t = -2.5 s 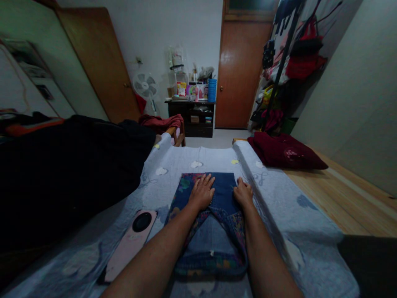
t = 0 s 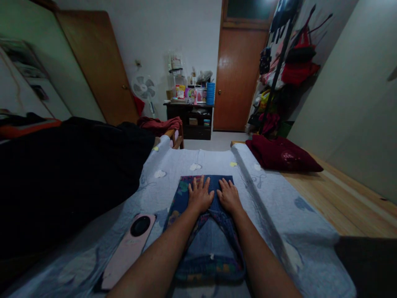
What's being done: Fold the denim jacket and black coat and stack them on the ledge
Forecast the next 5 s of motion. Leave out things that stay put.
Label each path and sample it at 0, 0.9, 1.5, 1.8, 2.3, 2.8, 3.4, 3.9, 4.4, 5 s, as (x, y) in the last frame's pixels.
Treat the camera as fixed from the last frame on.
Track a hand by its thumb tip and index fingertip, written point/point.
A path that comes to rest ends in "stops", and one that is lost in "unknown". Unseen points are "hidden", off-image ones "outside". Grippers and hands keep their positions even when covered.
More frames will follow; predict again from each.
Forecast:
right hand: (218, 191)/(220, 181) (218, 191)/(220, 181) (218, 189)/(223, 181) (218, 190)/(223, 181) (214, 182)/(215, 175) (213, 185)/(217, 177) (214, 185)/(220, 178) (213, 185)/(221, 178) (217, 189)/(220, 184) (213, 207)/(215, 195)

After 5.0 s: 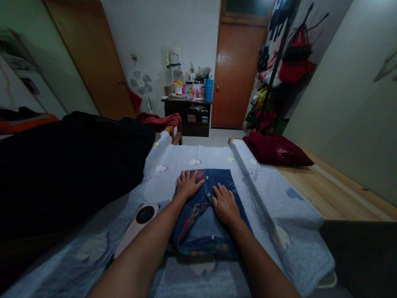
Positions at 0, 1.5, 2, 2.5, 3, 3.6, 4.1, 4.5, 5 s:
left hand: (204, 181)/(196, 172) (211, 207)/(212, 194) stops
right hand: (213, 197)/(214, 187) (219, 197)/(224, 189) (226, 203)/(228, 193) (227, 197)/(229, 194) (217, 192)/(225, 183) (225, 199)/(226, 191) (232, 209)/(234, 197) (221, 217)/(219, 201) (218, 219)/(217, 201)

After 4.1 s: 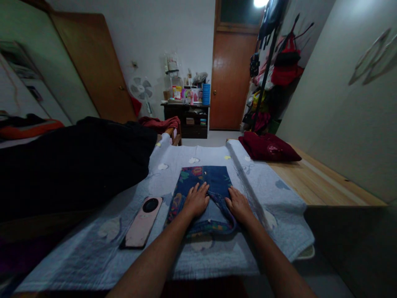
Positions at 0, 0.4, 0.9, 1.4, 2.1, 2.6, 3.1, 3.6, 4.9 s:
right hand: (227, 199)/(229, 189) (217, 205)/(215, 192) (215, 207)/(213, 193) unknown

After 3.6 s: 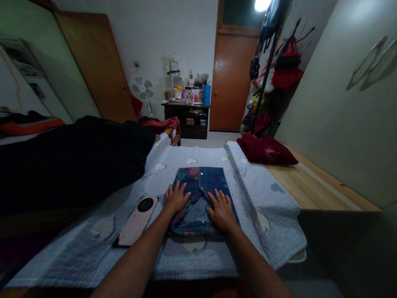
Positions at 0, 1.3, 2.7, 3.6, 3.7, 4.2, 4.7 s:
left hand: (190, 193)/(185, 184) (175, 204)/(175, 202) (198, 217)/(195, 219) (197, 217)/(197, 214) (196, 217)/(196, 214) (191, 214)/(191, 210) (174, 193)/(174, 190)
right hand: (208, 207)/(208, 193) (224, 189)/(226, 188) (223, 188)/(225, 186) (201, 168)/(202, 167) (201, 169)/(202, 167) (207, 167)/(207, 165) (223, 174)/(224, 174)

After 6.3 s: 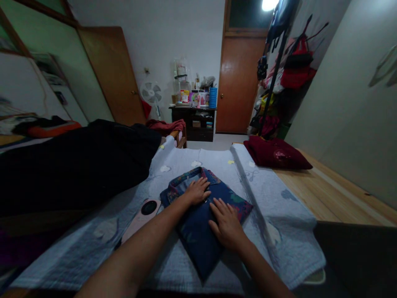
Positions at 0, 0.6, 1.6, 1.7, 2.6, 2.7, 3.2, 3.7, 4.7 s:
left hand: (211, 193)/(210, 184) (177, 183)/(177, 179) (186, 181)/(189, 177) (195, 187)/(197, 183) (213, 194)/(212, 186) (214, 191)/(211, 186) (206, 171)/(208, 170) (209, 170)/(207, 171) (210, 168)/(208, 166)
right hand: (210, 221)/(209, 204) (209, 224)/(209, 206) (209, 224)/(209, 207) (209, 224)/(209, 206) (209, 224)/(209, 207) (210, 219)/(210, 205) (219, 201)/(220, 193) stops

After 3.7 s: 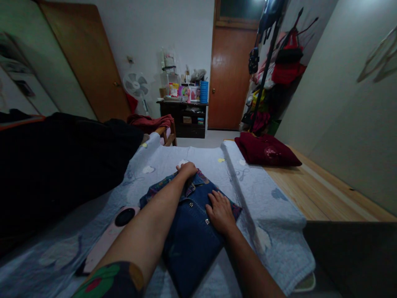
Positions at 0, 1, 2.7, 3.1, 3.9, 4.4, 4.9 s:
left hand: (197, 170)/(195, 171) (198, 168)/(196, 166) (153, 224)/(141, 211) (150, 227)/(148, 222) (166, 228)/(165, 217) (171, 227)/(166, 213) (174, 229)/(169, 213)
right hand: (207, 205)/(209, 195) (207, 205)/(208, 194) (186, 221)/(188, 200) unknown

